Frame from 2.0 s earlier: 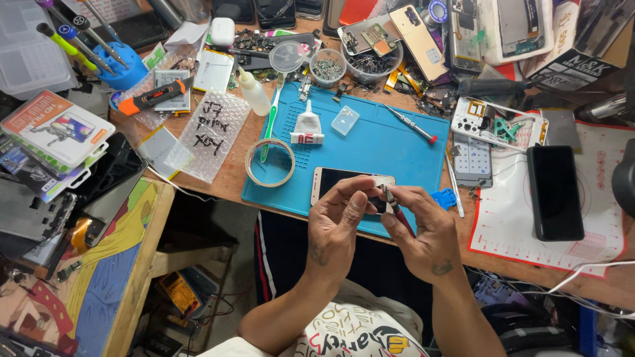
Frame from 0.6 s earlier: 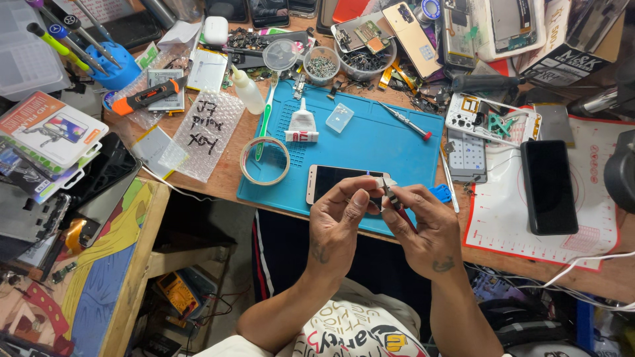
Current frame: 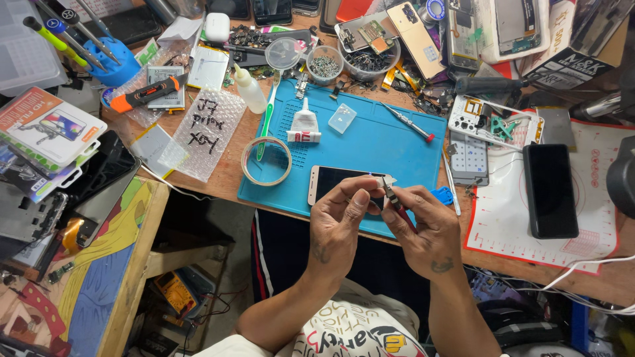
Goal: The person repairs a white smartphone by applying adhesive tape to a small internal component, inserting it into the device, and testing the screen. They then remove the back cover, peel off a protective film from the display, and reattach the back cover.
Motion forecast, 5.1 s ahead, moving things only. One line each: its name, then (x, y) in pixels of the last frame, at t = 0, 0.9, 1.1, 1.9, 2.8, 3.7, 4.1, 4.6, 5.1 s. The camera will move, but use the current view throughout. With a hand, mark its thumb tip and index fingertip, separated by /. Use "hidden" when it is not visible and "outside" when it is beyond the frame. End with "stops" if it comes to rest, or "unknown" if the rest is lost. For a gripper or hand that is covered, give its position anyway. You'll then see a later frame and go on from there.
red-handled cutting pliers: (395, 201) (393, 207) (391, 207) (436, 205) (457, 202) (411, 212) stops
small piece of adhesive tape: (380, 181) (379, 203) (379, 203) (393, 206) (414, 197) (396, 190) stops
left hand: (364, 194)/(376, 184) (371, 192)/(377, 188) (371, 191)/(376, 187) (388, 203)/(393, 205) (397, 204)/(395, 199) (388, 194)/(388, 190) (392, 195)/(394, 190) (391, 191)/(392, 186) (389, 189)/(391, 187)
right hand: (384, 213)/(386, 188) (378, 213)/(387, 190) (377, 215)/(384, 191) (407, 211)/(420, 197) (425, 201)/(434, 188) (391, 224)/(395, 194) (393, 219)/(395, 194) (391, 221)/(397, 190) (388, 221)/(395, 190)

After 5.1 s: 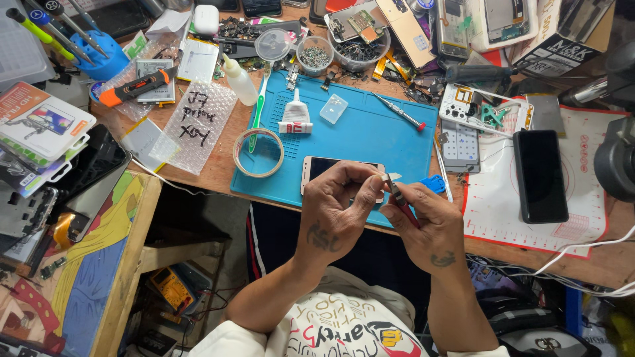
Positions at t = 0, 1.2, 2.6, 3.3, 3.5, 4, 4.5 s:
red-handled cutting pliers: (399, 198) (412, 147) (421, 152) stops
smartphone display panel: (342, 178) (342, 178) (342, 178) (348, 179) (346, 180) (346, 179) (355, 176)
small piece of adhesive tape: (385, 178) (374, 186) (410, 177) (397, 179) stops
left hand: (378, 179)/(381, 177) (365, 183)/(367, 186) (370, 214)/(367, 155) (361, 213)/(367, 158) (360, 214)/(367, 157) (359, 217)/(371, 156) (360, 213)/(374, 145)
right hand: (380, 212)/(387, 181) (405, 151)/(411, 137) (414, 183)/(416, 178) (391, 202)/(404, 182) (390, 197)/(403, 178) (390, 197)/(405, 174) (406, 176)/(404, 170)

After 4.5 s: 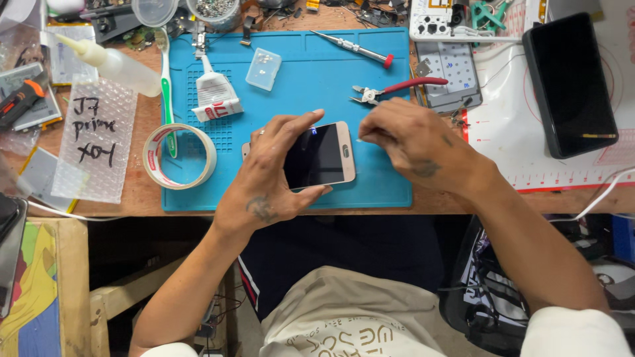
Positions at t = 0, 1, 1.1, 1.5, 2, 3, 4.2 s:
left hand: (326, 196)/(319, 113) (328, 200)/(308, 110) (328, 201)/(306, 111) stops
right hand: (371, 137)/(367, 130) (362, 133)/(358, 138) (367, 136)/(357, 139) (360, 135)/(355, 137) (366, 136)/(352, 135) (357, 138)/(344, 125) (342, 143)/(347, 133)

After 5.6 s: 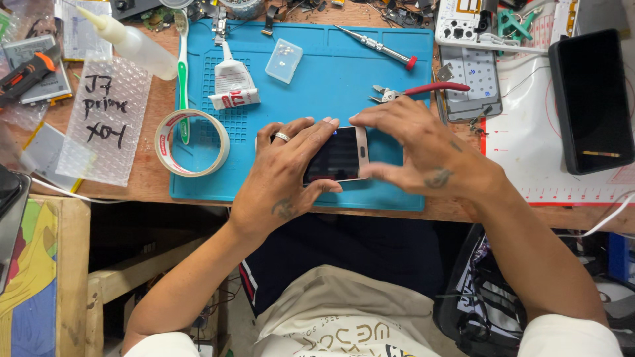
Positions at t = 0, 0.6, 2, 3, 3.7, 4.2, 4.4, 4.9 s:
smartphone body: (317, 156) (315, 158) (334, 170) (298, 131) (296, 134) (305, 141) (305, 139) (300, 134)
smartphone display panel: (319, 155) (317, 157) (337, 168) (302, 130) (301, 132) (310, 140) (311, 137) (305, 132)
left hand: (347, 193)/(334, 118) (320, 194)/(305, 120) (316, 202)/(317, 131) (257, 131)/(318, 103) (257, 129)/(315, 104) (265, 133)/(323, 110) (264, 130)/(325, 110) (257, 130)/(318, 111)
right hand: (365, 176)/(356, 123) (353, 189)/(331, 122) (369, 202)/(347, 136) (334, 191)/(348, 115) (327, 202)/(329, 170) (332, 156)/(343, 92) (364, 144)/(366, 108) (346, 179)/(342, 137)

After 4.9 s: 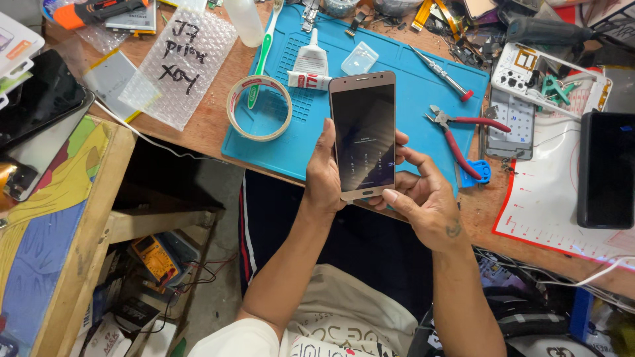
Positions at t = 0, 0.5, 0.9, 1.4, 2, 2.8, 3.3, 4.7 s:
smartphone body: (364, 136) (364, 137) (364, 137) (362, 136) (358, 130) (367, 137) (377, 152) (375, 165)
smartphone display panel: (364, 136) (364, 137) (364, 137) (362, 136) (358, 129) (370, 134) (379, 150) (374, 165)
left hand: (322, 119)/(385, 120) (326, 122)/(387, 122) (323, 122)/(385, 124) (324, 121)/(383, 119) (308, 118)/(378, 109) (360, 155)/(382, 118) (379, 160)/(386, 168) (349, 199)/(329, 104)
right hand: (388, 191)/(392, 150) (384, 191)/(392, 155) (391, 197)/(393, 154) (380, 196)/(394, 151) (372, 196)/(401, 143) (377, 197)/(406, 136) (375, 200)/(416, 142) (397, 203)/(422, 132)

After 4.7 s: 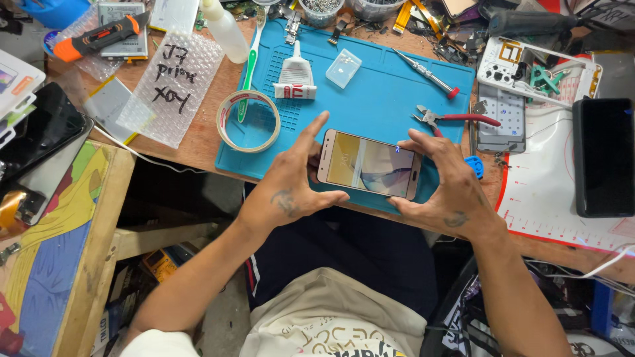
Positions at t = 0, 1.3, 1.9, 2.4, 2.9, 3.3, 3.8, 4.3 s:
smartphone display panel: (369, 166) (371, 164) (374, 167) (374, 167) (374, 168) (376, 167) (383, 167) (389, 168)
left hand: (347, 201)/(322, 110) (355, 201)/(359, 125) (371, 201)/(389, 135) (372, 200)/(390, 136) (373, 201)/(391, 135) (375, 203)/(392, 136) (380, 204)/(400, 133) (378, 206)/(402, 132)
right hand: (395, 202)/(413, 130) (434, 198)/(440, 153) (428, 191)/(428, 162) (423, 190)/(428, 154) (425, 188)/(434, 147) (427, 186)/(442, 142) (451, 172)/(455, 140) (435, 175)/(445, 135)

